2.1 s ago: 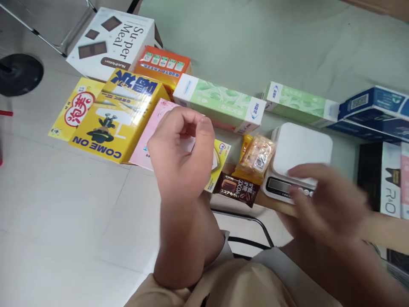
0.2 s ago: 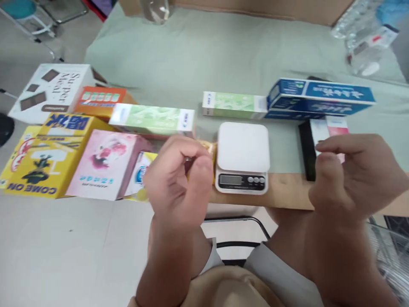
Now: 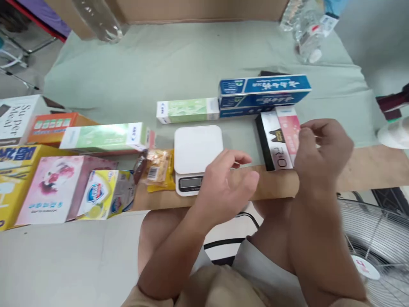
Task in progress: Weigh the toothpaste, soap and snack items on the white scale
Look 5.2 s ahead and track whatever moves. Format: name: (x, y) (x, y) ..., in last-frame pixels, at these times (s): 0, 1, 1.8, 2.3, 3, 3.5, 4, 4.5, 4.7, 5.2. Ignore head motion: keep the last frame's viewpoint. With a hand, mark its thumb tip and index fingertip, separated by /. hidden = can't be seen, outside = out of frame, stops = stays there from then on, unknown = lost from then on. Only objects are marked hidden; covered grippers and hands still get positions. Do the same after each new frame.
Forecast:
black and silver RIO box: (273, 141) (268, 141) (185, 158) (188, 161) (83, 97) (105, 126) (113, 126) stops
light green toothpaste box: (188, 110) (188, 110) (188, 110) (188, 110) (188, 110) (188, 110) (188, 110) (183, 115) (170, 100) (204, 144)
left hand: (249, 171)/(251, 167) (267, 163)/(265, 142) (199, 187)/(192, 157) (135, 177)/(141, 164) (36, 178)/(36, 172) (55, 178)/(54, 170) (58, 177)/(56, 170) (55, 172)/(49, 169) (61, 170)/(58, 167) (154, 174)/(157, 169)
right hand: (299, 132)/(291, 130) (264, 153)/(261, 140) (199, 174)/(193, 162) (191, 181)/(192, 162) (132, 117)/(119, 101) (122, 126)/(120, 123) (125, 104)/(126, 103) (178, 125)/(171, 108) (170, 115)/(159, 89) (192, 148)/(198, 131)

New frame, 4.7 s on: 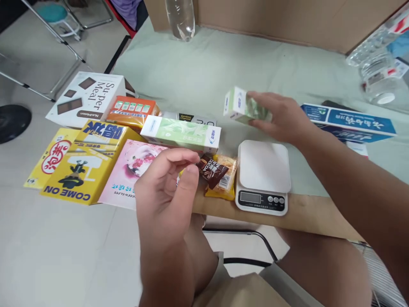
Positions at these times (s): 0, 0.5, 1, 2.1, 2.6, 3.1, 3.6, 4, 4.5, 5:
light green toothpaste box: (252, 108) (277, 159) (275, 166) (192, 106) (188, 114) (186, 109) stops
pink toothpaste box: (358, 149) (358, 149) (358, 149) (358, 149) (358, 149) (358, 149) (398, 174) outside outside (318, 177)
left hand: (194, 160)/(202, 159) (261, 183)/(267, 180) (281, 192)/(272, 167) (155, 162)/(200, 164) (165, 159)/(193, 181) (246, 170)/(256, 183) (396, 223)/(374, 211) outside/(374, 185) (362, 198)/(317, 159) (304, 187)/(271, 156)
right hand: (250, 122)/(244, 95) (267, 160)/(272, 144) (292, 155)/(288, 152) (215, 120)/(200, 110) (197, 115)/(188, 108) (318, 162)/(306, 165) (348, 179)/(357, 163) (365, 190)/(366, 169) (318, 185)/(299, 159) (288, 179)/(281, 161)

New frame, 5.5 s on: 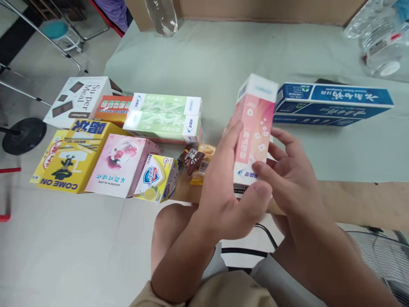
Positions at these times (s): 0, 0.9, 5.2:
pink toothpaste box: (253, 132) (209, 105) (208, 106)
blue toothpaste box: (334, 96) (334, 96) (295, 142)
left hand: (264, 172)/(240, 119) (101, 166)/(172, 144) (251, 198)/(247, 193)
right hand: (251, 159)/(263, 128) (217, 115)/(221, 103) unknown

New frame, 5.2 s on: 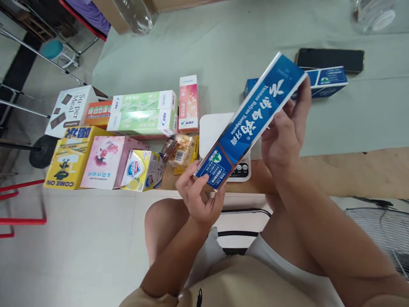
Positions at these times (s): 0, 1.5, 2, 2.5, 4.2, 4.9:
blue toothpaste box: (251, 121) hidden (182, 88) stops
blue toothpaste box: (304, 84) (304, 84) (304, 84) (304, 84) (278, 99) (232, 131)
left hand: (221, 180)/(209, 175) (166, 131)/(160, 114) (170, 133)/(169, 122) (186, 130)/(193, 131) (282, 143)/(274, 121) (223, 142)/(215, 127)

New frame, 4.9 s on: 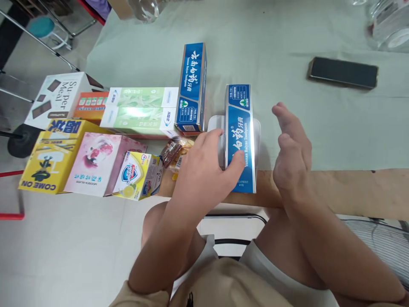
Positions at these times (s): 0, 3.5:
blue toothpaste box: (240, 138) outside
right hand: (276, 136)/(266, 110) outside

